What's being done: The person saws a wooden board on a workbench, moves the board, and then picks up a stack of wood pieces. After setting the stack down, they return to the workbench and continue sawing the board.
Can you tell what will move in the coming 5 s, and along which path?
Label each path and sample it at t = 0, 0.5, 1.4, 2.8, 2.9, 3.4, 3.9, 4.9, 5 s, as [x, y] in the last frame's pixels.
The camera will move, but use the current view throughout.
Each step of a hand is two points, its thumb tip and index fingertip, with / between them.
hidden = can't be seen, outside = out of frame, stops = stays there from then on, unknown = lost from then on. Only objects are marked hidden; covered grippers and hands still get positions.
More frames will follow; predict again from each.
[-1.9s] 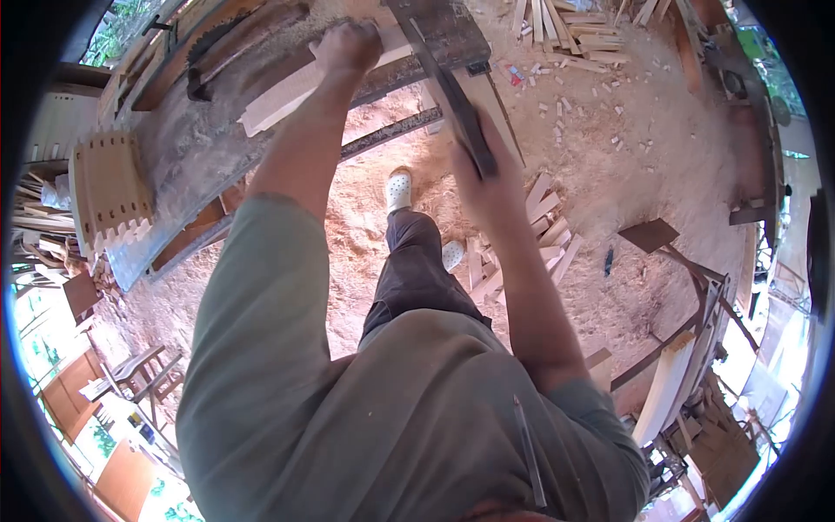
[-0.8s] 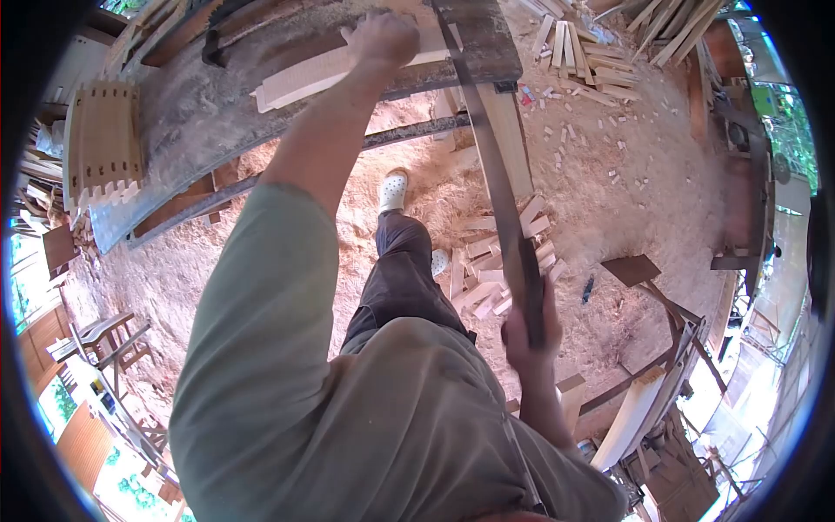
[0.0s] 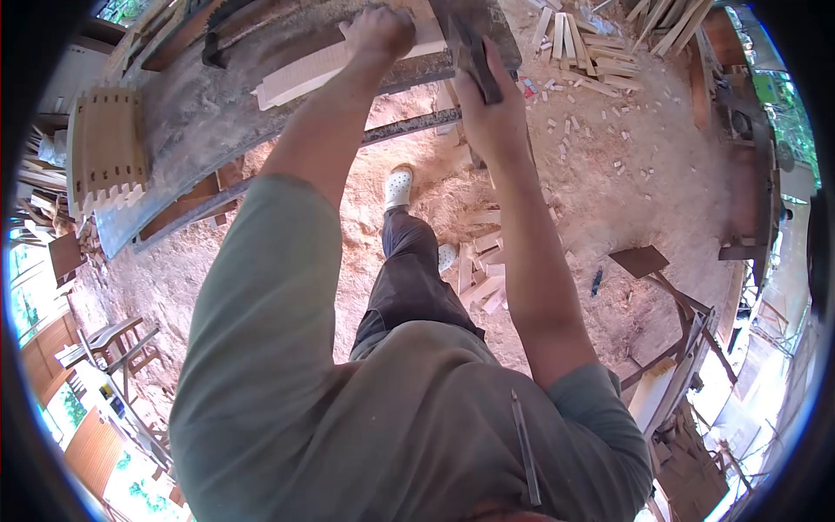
hand saw with dark handle: [465, 37] [484, 105] [481, 115] [493, 48] [487, 50] [484, 126] [493, 34] [510, 120] [527, 113]
pale wooden board with notched end: [331, 67] [333, 64] [334, 64] [353, 54] [353, 52] [346, 53] [340, 61] [292, 98] [233, 118]
left hand: [401, 2]/[387, 8] [401, 16]/[390, 25] [399, 15]/[386, 22] [391, 17]/[373, 25] [390, 16]/[371, 22] [384, 20]/[370, 29] [384, 20]/[375, 28] [285, 110]/[300, 98] [219, 119]/[224, 105]
right hand: [462, 90]/[480, 57] [499, 185]/[521, 145] [494, 214]/[518, 176] [493, 126]/[508, 100] [485, 121]/[498, 98] [516, 243]/[529, 200] [496, 92]/[508, 69] [520, 228]/[523, 221] [524, 227]/[526, 223]

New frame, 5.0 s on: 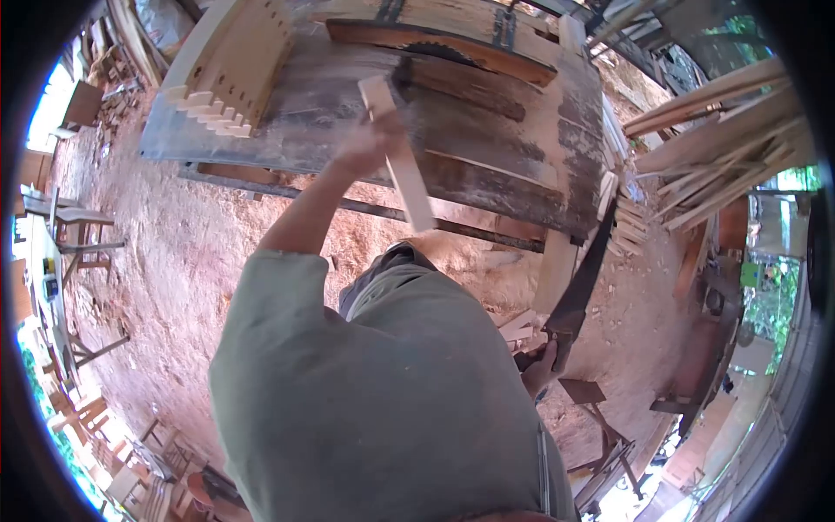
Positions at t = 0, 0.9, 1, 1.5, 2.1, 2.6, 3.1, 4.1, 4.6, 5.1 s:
hand saw with dark handle: [584, 277] [550, 251] [551, 253] [556, 276] [586, 317] [618, 330] [595, 282] [609, 166] stops
pale wooden board with notched end: [398, 154] [245, 51] [213, 40] [222, 26] hidden hidden hidden hidden hidden hidden
left hand: [386, 146]/[396, 137] [260, 60]/[242, 63] [245, 40]/[234, 40] [230, 42]/[225, 34] [454, 146]/[459, 142] [509, 345]/[517, 337] [505, 339]/[505, 327] [555, 215]/[555, 200] [572, 211]/[566, 190] [553, 221]/[559, 214]
right hand: [552, 341]/[553, 339] [523, 323]/[534, 315] [525, 325]/[537, 316] [514, 335]/[529, 327] [541, 332]/[546, 321] [565, 343]/[571, 330] [608, 521]/[632, 517] [438, 406]/[434, 402] [413, 419]/[406, 417] [408, 417]/[404, 414]

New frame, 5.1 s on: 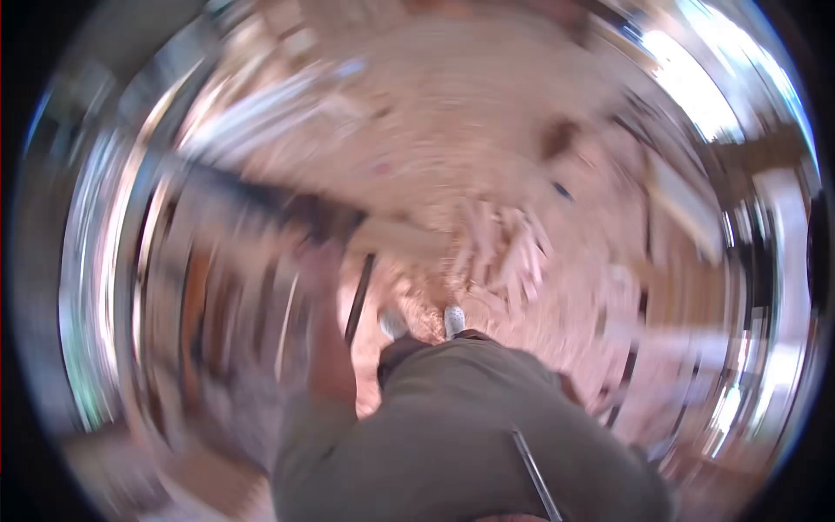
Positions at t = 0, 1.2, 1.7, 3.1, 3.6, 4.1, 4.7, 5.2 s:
stack of notched wood pieces: [209, 483] [209, 483] [209, 483] [216, 494] [210, 519] [203, 514] stops
left hand: [336, 247]/[329, 240] [409, 475]/[421, 467] [366, 510]/[371, 501] [235, 501]/[240, 485] [226, 521]/[229, 512] [228, 519]/[232, 512] [259, 518]/[269, 518] [319, 477]/[321, 469]
right hand: [539, 370]/[538, 370] [444, 353]/[450, 351] [314, 431]/[315, 423] [241, 476]/[251, 475] [209, 496]/[219, 494] [238, 505]/[239, 499] outside/[293, 518] unknown

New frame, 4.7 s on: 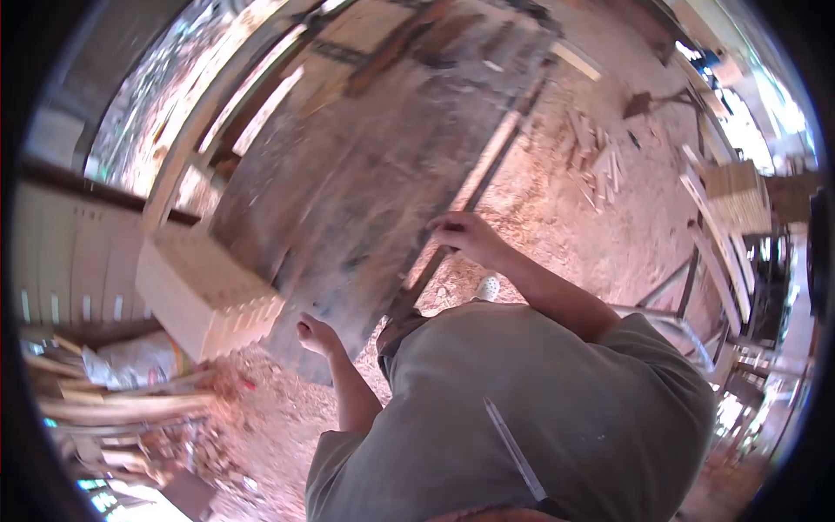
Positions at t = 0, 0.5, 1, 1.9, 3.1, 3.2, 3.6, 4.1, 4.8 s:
hand saw with dark handle: [511, 2] [511, 2] [511, 2] [511, 2] outside outside outside [640, 11] [599, 29]
pale flat wooden board: hidden hidden hidden hidden [539, 80] [523, 72] [520, 53] stops
left hand: [299, 315]/[311, 323] [478, 199]/[467, 208] [491, 174]/[484, 191] [531, 156]/[521, 150] [553, 88]/[532, 92] [539, 81]/[519, 86] [537, 57]/[515, 58] [569, 22]/[563, 21] [498, 43]/[485, 56]
right hand: [435, 234]/[433, 237] [763, 312]/[768, 305] [657, 187]/[660, 174] [741, 201]/[745, 206] [524, 27]/[526, 32] [519, 28]/[525, 30] [606, 44]/[602, 39] [659, 68]/[654, 67] [625, 71]/[613, 63]

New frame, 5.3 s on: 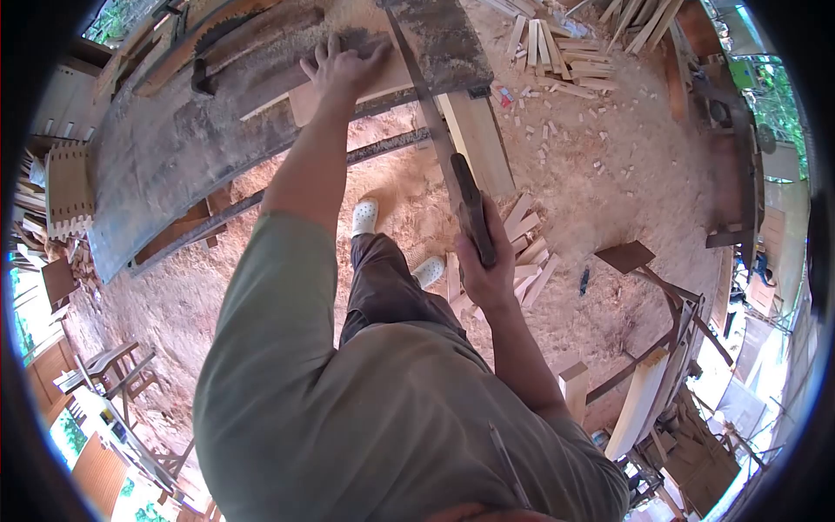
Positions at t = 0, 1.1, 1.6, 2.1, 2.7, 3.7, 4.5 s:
hand saw with dark handle: [444, 144] [447, 142] [447, 150] [446, 129] [439, 114] [456, 160] [454, 161]
left hand: [384, 49]/[355, 56] [393, 42]/[350, 34] [397, 45]/[356, 42] [395, 46]/[357, 45] [357, 31]/[348, 42] stops
right hand: [458, 239]/[480, 197] [456, 215]/[473, 177] [459, 219]/[475, 182] [455, 197]/[471, 164] [446, 178]/[462, 145] [466, 239]/[487, 201] [463, 246]/[484, 209]

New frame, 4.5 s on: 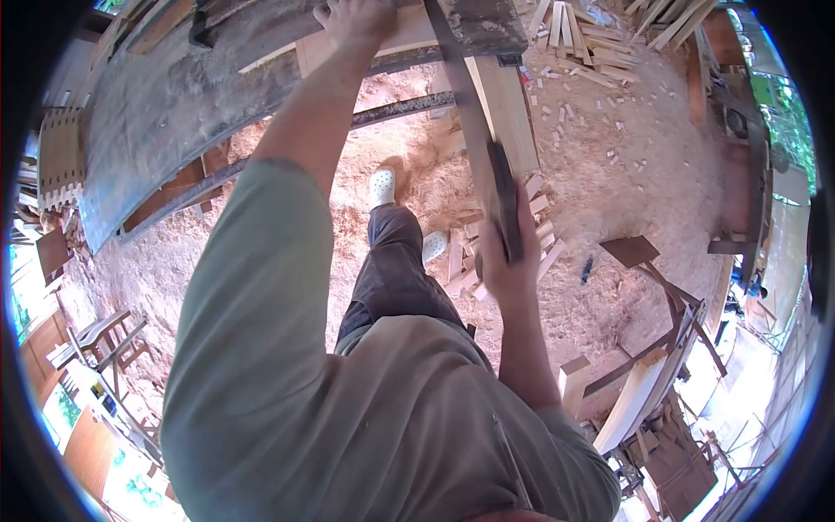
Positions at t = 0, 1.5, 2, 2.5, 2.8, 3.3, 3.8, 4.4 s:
hand saw with dark handle: [478, 130] [463, 78] [458, 65] [454, 47] [461, 50] [486, 160] [485, 178] [475, 117]
left hand: outside outside outside/[365, 4] outside/[370, 1] [383, 1]/[369, 6] [378, 4]/[365, 11] [376, 3]/[366, 9] [371, 8]/[366, 8]
right hand: [485, 225]/[510, 187] [467, 153]/[492, 113] [463, 131]/[480, 95] [460, 120]/[484, 87] [470, 115]/[495, 82] [501, 268]/[529, 227] [496, 271]/[520, 236] [491, 220]/[513, 180]

